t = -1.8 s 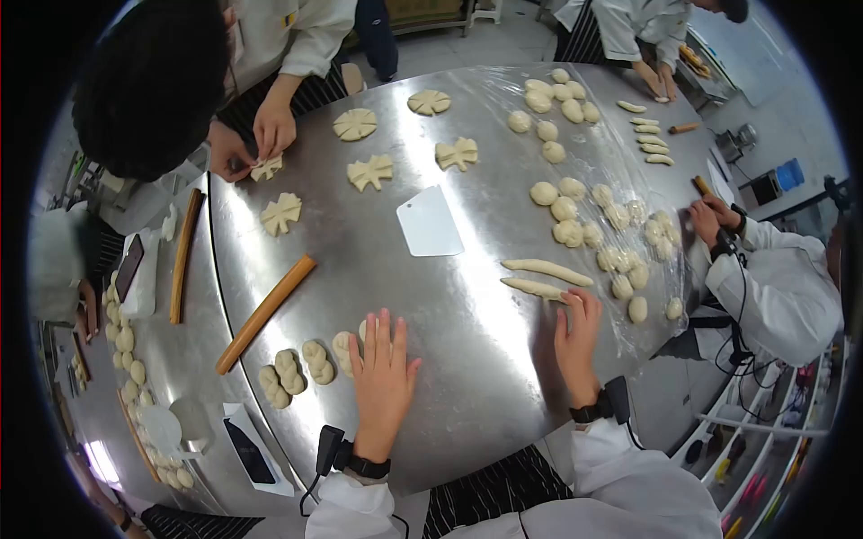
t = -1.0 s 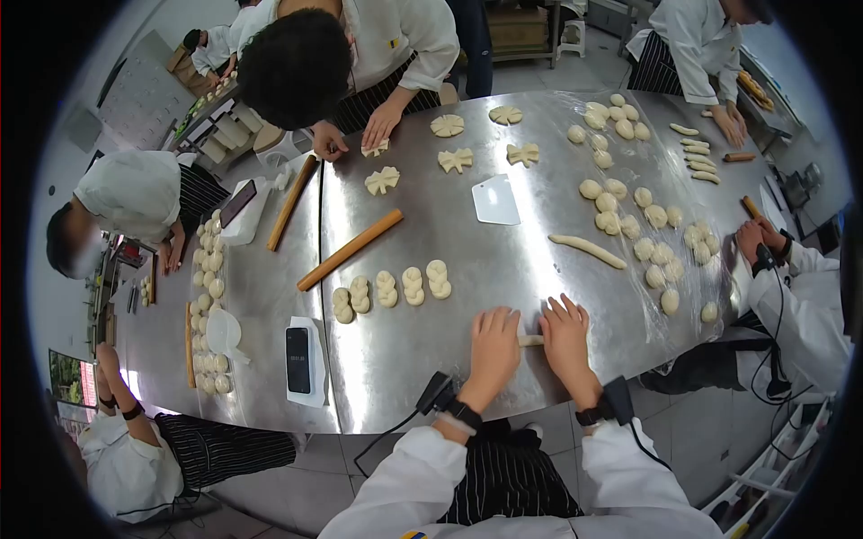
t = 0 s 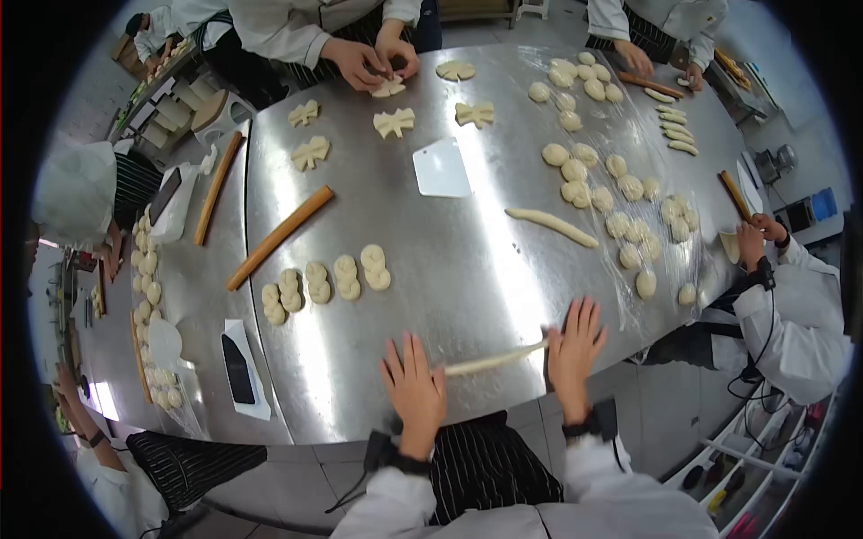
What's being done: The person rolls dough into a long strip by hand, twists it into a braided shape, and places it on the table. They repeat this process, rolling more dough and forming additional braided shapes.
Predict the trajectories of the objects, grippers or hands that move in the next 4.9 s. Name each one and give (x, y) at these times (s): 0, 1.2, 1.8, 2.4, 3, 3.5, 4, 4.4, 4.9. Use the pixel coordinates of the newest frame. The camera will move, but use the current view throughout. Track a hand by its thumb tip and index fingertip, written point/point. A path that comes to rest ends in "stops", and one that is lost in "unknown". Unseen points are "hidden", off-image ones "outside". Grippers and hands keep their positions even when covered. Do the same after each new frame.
dough strip for braiding: (495, 361) (477, 363) (497, 356) (498, 345) (474, 431) outside outside outside outside
left hand: (435, 359)/(413, 330) (437, 363)/(417, 335) (423, 356)/(406, 325) (432, 388)/(430, 372) (422, 426)/(443, 393) outside/(410, 529) outside outside/(226, 427) outside/(438, 487)
right hand: (554, 322)/(581, 298) (510, 345)/(533, 313) (558, 329)/(587, 309) (577, 333)/(578, 319) (570, 423)/(562, 411) outside outside unknown

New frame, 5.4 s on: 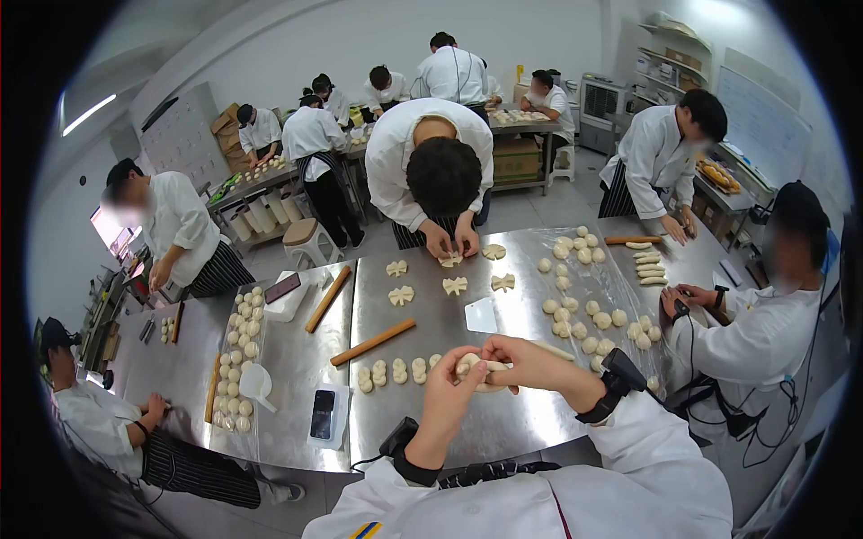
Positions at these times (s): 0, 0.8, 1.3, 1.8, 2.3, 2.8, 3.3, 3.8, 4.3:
dough strip for braiding: (477, 369) (468, 397) (478, 427) (474, 416) (479, 420) (478, 420) (487, 410) (473, 394) (477, 399)
left hand: (482, 366)/(477, 350) (454, 396)/(458, 388) (479, 413)/(485, 403) (466, 407)/(479, 393) (478, 406)/(478, 395) (476, 413)/(477, 400) (479, 410)/(483, 399) (462, 401)/(459, 383) (473, 406)/(470, 393)
right hand: (486, 379)/(485, 368) (525, 400)/(510, 390) (516, 414)/(493, 417) (488, 412)/(475, 395) (488, 418)/(481, 406) (477, 417)/(476, 391) (479, 401)/(483, 385) (482, 412)/(480, 385) (488, 401)/(479, 378)

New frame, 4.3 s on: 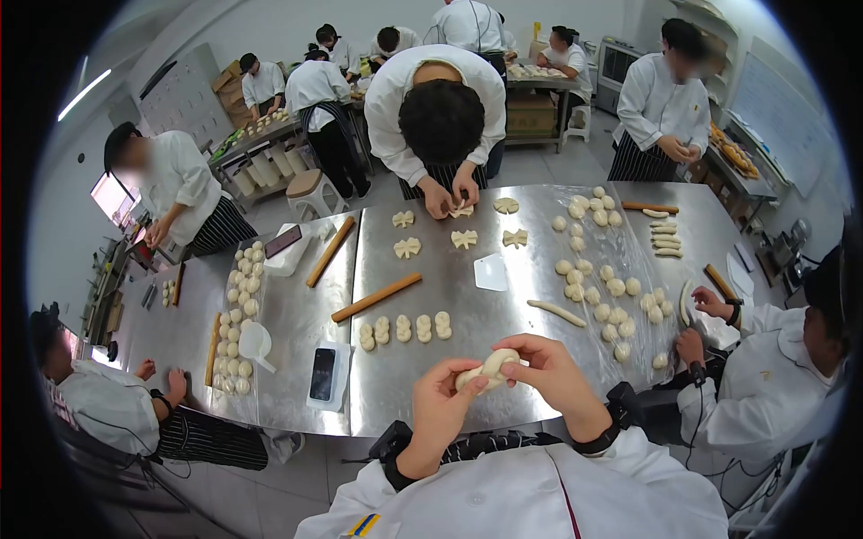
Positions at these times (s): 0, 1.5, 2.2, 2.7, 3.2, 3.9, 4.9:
dough strip for braiding: (488, 371) hidden (474, 342) (467, 320) stops
dough strip for braiding: (557, 310) (557, 310) (557, 310) (557, 310) (550, 308) (489, 378) (491, 385)
left hand: (484, 380)/(480, 363) (493, 363)/(486, 333) (478, 366)/(474, 341) (470, 342)/(467, 326) (483, 364)/(490, 348) (465, 388)/(469, 373) (448, 388)/(429, 369)
right hand: (501, 375)/(492, 347) (525, 332)/(521, 327) (485, 330)/(486, 325) (465, 315)/(470, 310) (546, 312)/(552, 305) (509, 377)/(508, 367) (532, 372)/(552, 357)

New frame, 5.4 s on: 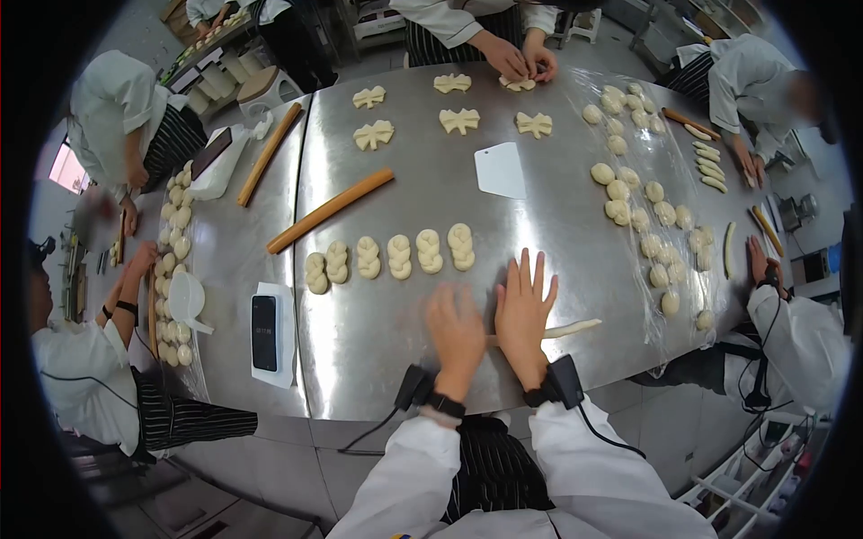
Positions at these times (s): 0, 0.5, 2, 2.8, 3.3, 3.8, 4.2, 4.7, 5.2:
dough strip for braiding: (519, 337) (497, 351) (533, 347) (514, 324) (516, 367) (560, 518) outside (510, 470) outside
left hand: (475, 312)/(464, 283) (481, 345)/(460, 315) (464, 340)/(446, 308) (501, 384)/(509, 375) (490, 348)/(498, 334) (534, 464)/(566, 404) (522, 516)/(525, 491) (364, 402)/(477, 332) outside/(600, 357)
right hand: (499, 290)/(514, 262) (509, 340)/(530, 307) (588, 317)/(611, 291) (584, 327)/(591, 310) (583, 407)/(584, 398) (650, 428)/(659, 392) outside (607, 421)/(564, 382) outside/(663, 414)

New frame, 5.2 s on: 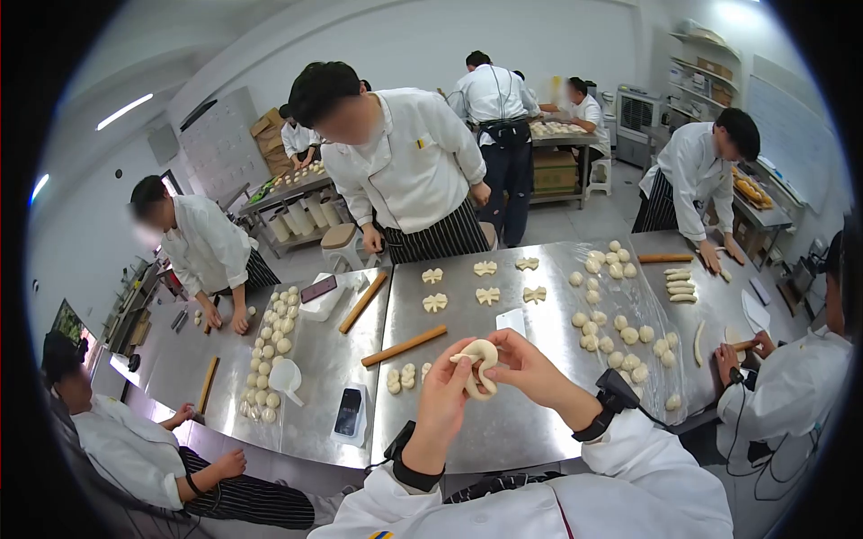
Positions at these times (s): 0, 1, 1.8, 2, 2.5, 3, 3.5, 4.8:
dough strip for braiding: (479, 368) (485, 402) (479, 430) (471, 435) (470, 430) (468, 426) (478, 430) (475, 408)
left hand: (465, 357)/(473, 341) (490, 393)/(485, 385) (467, 419)/(479, 409) (477, 421)/(482, 413) (461, 420)/(470, 409) (468, 422)/(468, 410) (464, 425)/(468, 414) (463, 399)/(463, 385)
right hand: (486, 372)/(481, 346) (508, 404)/(507, 396) (513, 421)/(490, 417) (502, 427)/(476, 427) (485, 409)/(469, 389) (475, 436)/(470, 418) (482, 423)/(485, 412) (488, 403)/(478, 380)

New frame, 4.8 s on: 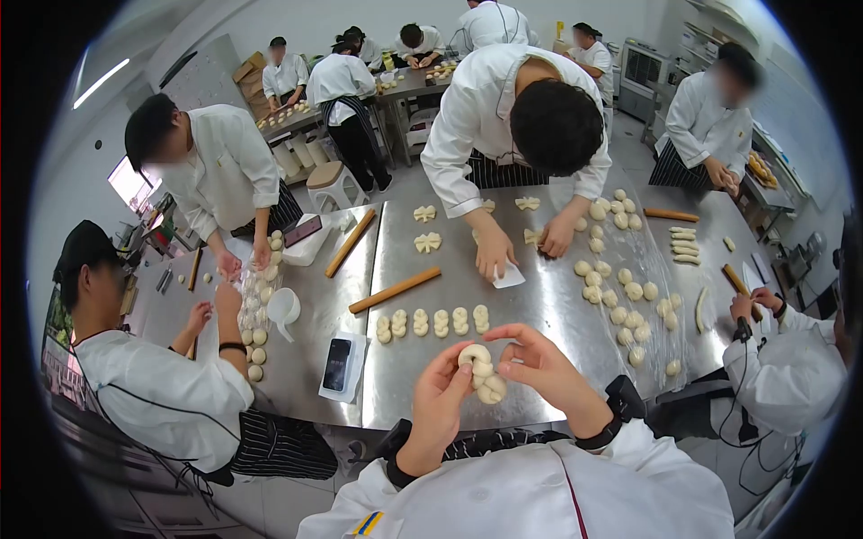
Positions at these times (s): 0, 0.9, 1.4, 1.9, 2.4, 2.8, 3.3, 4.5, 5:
dough strip for braiding: (481, 373) (507, 366) (504, 371) (503, 334) (499, 307) stops
left hand: (468, 364)/(468, 346) (493, 364)/(494, 350) (501, 371)/(499, 363) (497, 327)/(494, 325) (489, 326)/(492, 315) (511, 341)/(505, 316) (493, 343)/(496, 326) (504, 336)/(505, 322) (505, 333)/(505, 317)
right hand: (499, 370)/(487, 341) (513, 354)/(502, 336) (504, 357)/(497, 344) (505, 328)/(505, 326) (511, 303)/(511, 298) (511, 310)/(503, 293) (520, 315)/(514, 306) (521, 323)/(514, 310) (510, 315)/(505, 301)

